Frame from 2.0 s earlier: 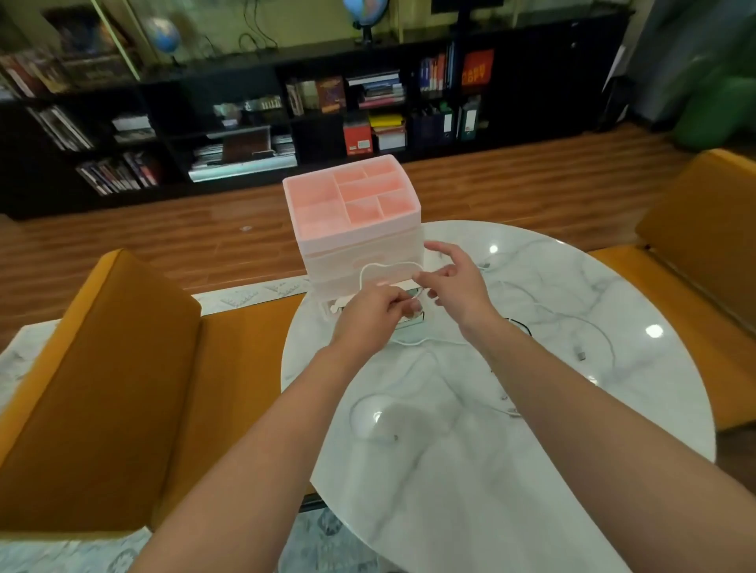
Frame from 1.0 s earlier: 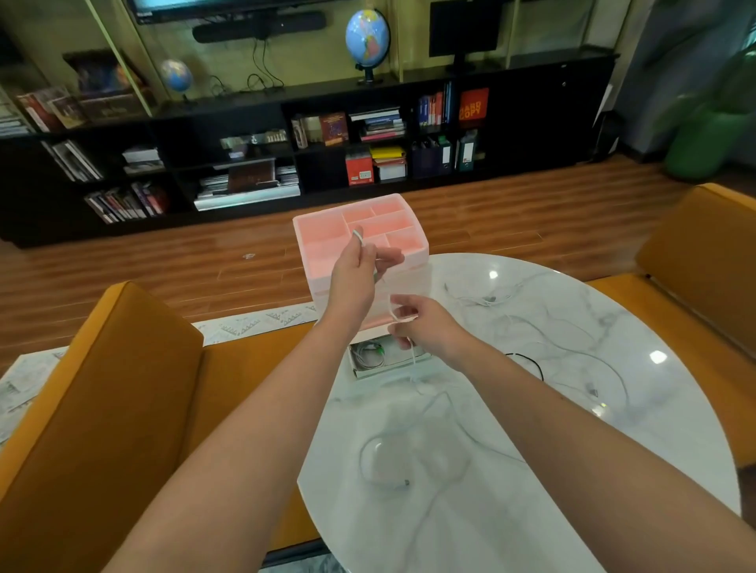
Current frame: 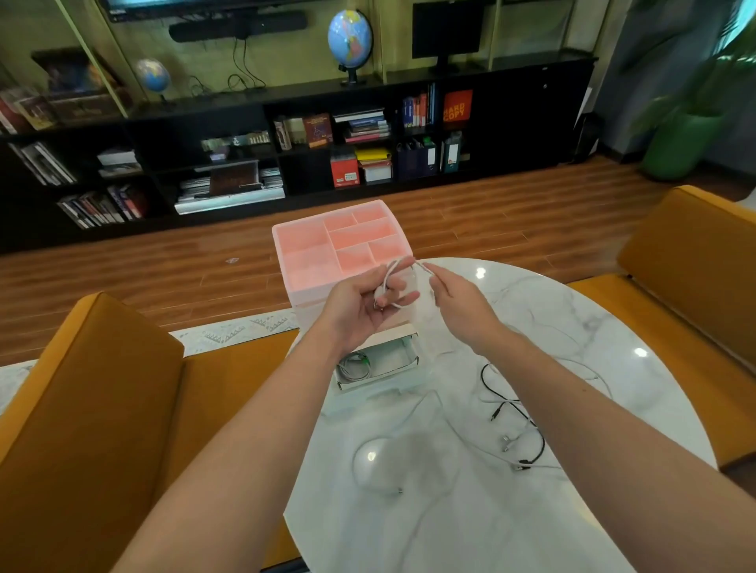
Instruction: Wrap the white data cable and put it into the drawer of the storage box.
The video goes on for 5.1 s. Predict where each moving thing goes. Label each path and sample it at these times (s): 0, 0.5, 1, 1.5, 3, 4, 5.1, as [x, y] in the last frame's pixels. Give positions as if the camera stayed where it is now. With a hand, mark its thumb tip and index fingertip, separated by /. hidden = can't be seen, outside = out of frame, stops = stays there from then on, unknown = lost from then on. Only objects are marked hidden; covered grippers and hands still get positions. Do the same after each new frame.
white data cable: [396, 280] [400, 282] [420, 296] [421, 294] [430, 303] [413, 284] [434, 308]
left hand: [390, 274]/[414, 268] [389, 249]/[410, 249] [413, 291]/[426, 302] [411, 280]/[437, 283] [421, 287]/[436, 313] [400, 261]/[420, 256] [418, 283]/[427, 305]
right hand: [433, 272]/[419, 263] [421, 319]/[422, 335] [426, 293]/[444, 306] [448, 276]/[436, 293] [453, 287]/[440, 294] [436, 321]/[423, 337] [478, 336]/[468, 341]

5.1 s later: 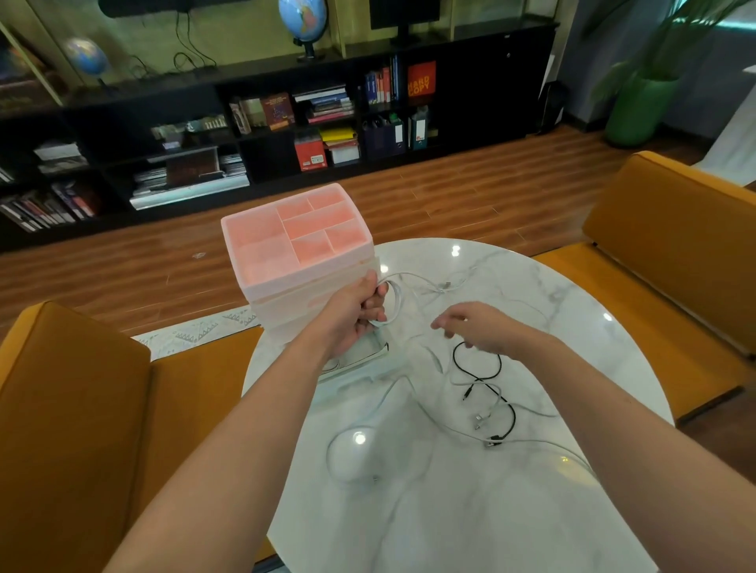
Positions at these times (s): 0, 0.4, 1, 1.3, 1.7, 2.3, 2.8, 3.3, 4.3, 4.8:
white data cable: [393, 295] [399, 301] [401, 317] [402, 321] [412, 328] [391, 294] [392, 296] [395, 300] [410, 311] [415, 312]
left hand: [375, 270]/[386, 293] [381, 275]/[395, 296] [389, 300]/[395, 315] [392, 306]/[398, 317] [407, 309]/[413, 322] [376, 281]/[386, 291] [375, 274]/[388, 287] [372, 286]/[387, 298] [404, 297]/[412, 308] [407, 314]/[405, 308]
right hand: [441, 320]/[432, 325] [429, 349]/[408, 359] [450, 300]/[441, 295] [433, 310]/[424, 303] [418, 318]/[409, 315] [420, 351]/[413, 321] [426, 377]/[405, 359] [418, 323]/[415, 316] [420, 311]/[428, 333] [423, 312]/[426, 324]

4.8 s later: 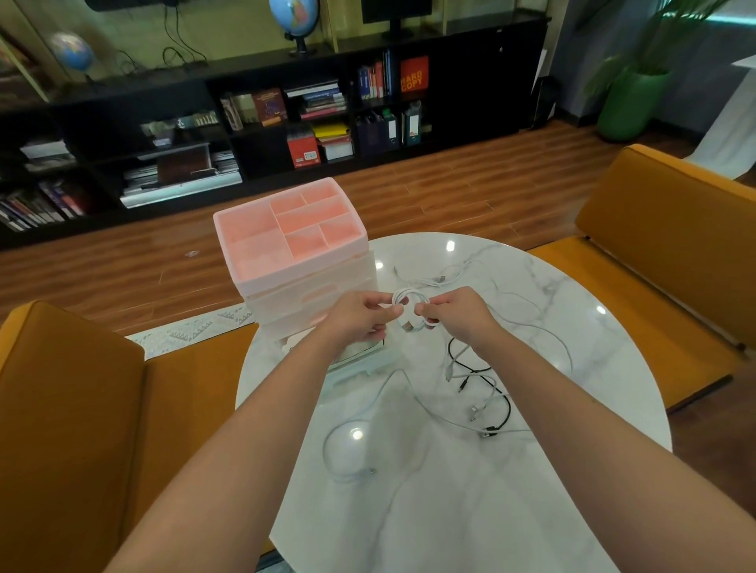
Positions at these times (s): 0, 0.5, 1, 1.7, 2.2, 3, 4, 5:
white data cable: [410, 305] [409, 305] [413, 302] [414, 298] [393, 285] [407, 285] [416, 280] [381, 270]
left hand: [402, 307]/[400, 302] [405, 304]/[397, 305] [403, 301]/[406, 309] [404, 293]/[402, 288] [382, 287]/[382, 286] [402, 295]/[401, 293] [411, 291]/[409, 292] [370, 271]/[367, 270]
right hand: [418, 305]/[421, 317] [416, 306]/[423, 319] [424, 304]/[434, 315] [420, 294]/[425, 306] [428, 306]/[425, 308] [429, 289]/[422, 287] [434, 287]/[420, 285] [425, 355]/[408, 330]

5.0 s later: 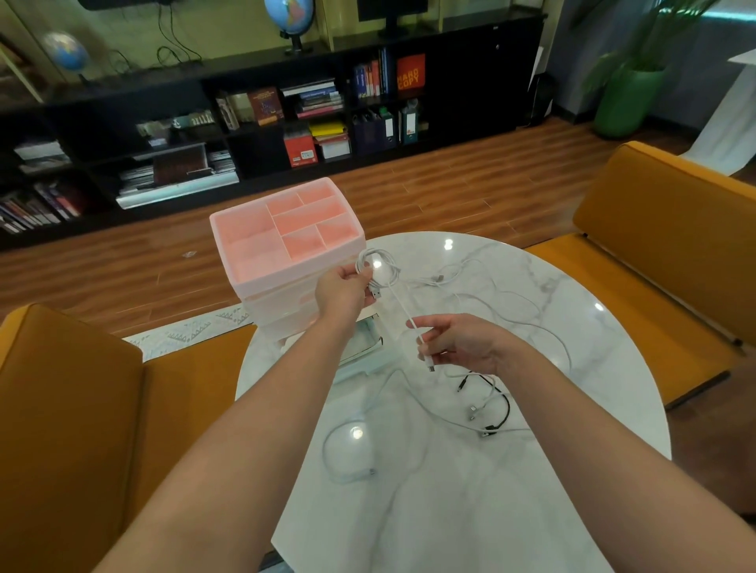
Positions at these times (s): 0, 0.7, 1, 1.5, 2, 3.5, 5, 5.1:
white data cable: [378, 271] [407, 279] [399, 277] [404, 297] [399, 311] [410, 299] [392, 298] [389, 299]
left hand: [367, 271]/[364, 270] [398, 284]/[391, 285] [389, 281]/[382, 280] [408, 312]/[397, 308] [402, 322]/[403, 302] [405, 291]/[410, 290] [402, 293]/[391, 293] [401, 293]/[392, 294]
right hand: [423, 356]/[406, 331] [417, 295]/[413, 298] [426, 303]/[409, 286] [417, 294]/[418, 294] [416, 312]/[410, 302] [427, 300]/[420, 298] [414, 319]/[411, 308] [422, 318]/[417, 308]

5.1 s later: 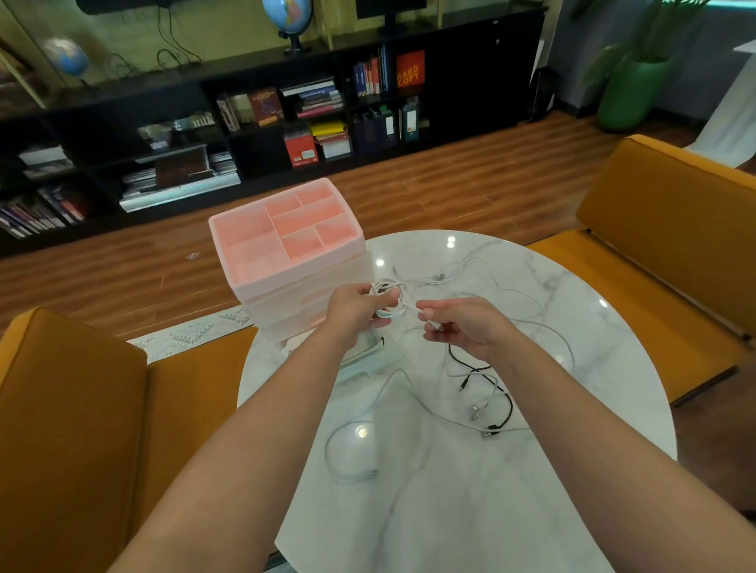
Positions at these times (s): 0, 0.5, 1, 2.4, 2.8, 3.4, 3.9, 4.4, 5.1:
white data cable: [389, 299] [392, 299] [395, 314] [405, 321] [399, 318] [366, 355] [341, 339] [341, 332] [343, 327]
left hand: [400, 293]/[392, 294] [398, 294]/[396, 277] [400, 289]/[380, 288] [392, 300]/[385, 296] [387, 300]/[378, 299] [359, 349]/[350, 353] [349, 352]/[339, 352] [333, 344]/[329, 356] [334, 347]/[330, 342]
right hand: [422, 318]/[416, 308] [431, 322]/[410, 307] [415, 301]/[415, 304] [410, 324]/[412, 317] [408, 320]/[408, 315] [384, 353]/[385, 348] [365, 338]/[362, 336] [375, 334]/[369, 341] [367, 336]/[364, 341]

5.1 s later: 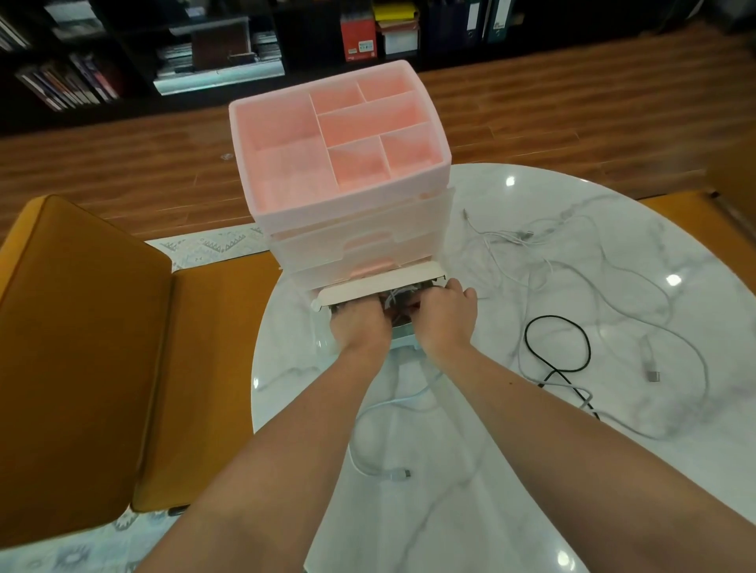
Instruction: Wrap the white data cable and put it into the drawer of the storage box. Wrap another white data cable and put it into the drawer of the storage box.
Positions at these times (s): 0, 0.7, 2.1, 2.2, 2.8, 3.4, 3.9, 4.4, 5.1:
white data cable: [402, 298] [409, 297] [427, 393] [427, 393] [427, 393] [427, 393] [427, 393] hidden hidden
white data cable: [425, 389] [425, 389] [432, 364] [447, 342] [488, 315] [506, 334] [536, 324] [587, 280] [550, 352]
left hand: [377, 306]/[372, 299] [386, 304]/[385, 288] [396, 386]/[391, 388] [393, 379]/[388, 388] [460, 267]/[478, 234] [509, 276]/[524, 261] [544, 280]/[565, 329] [581, 257]/[646, 254] [578, 245]/[590, 258]
right hand: [421, 301]/[416, 305] [426, 307]/[421, 315] [473, 348]/[459, 344] [504, 327]/[484, 316] [529, 337]/[507, 328] [524, 348]/[550, 372] [588, 306]/[644, 304] [675, 284]/[628, 279] [558, 388]/[582, 438]

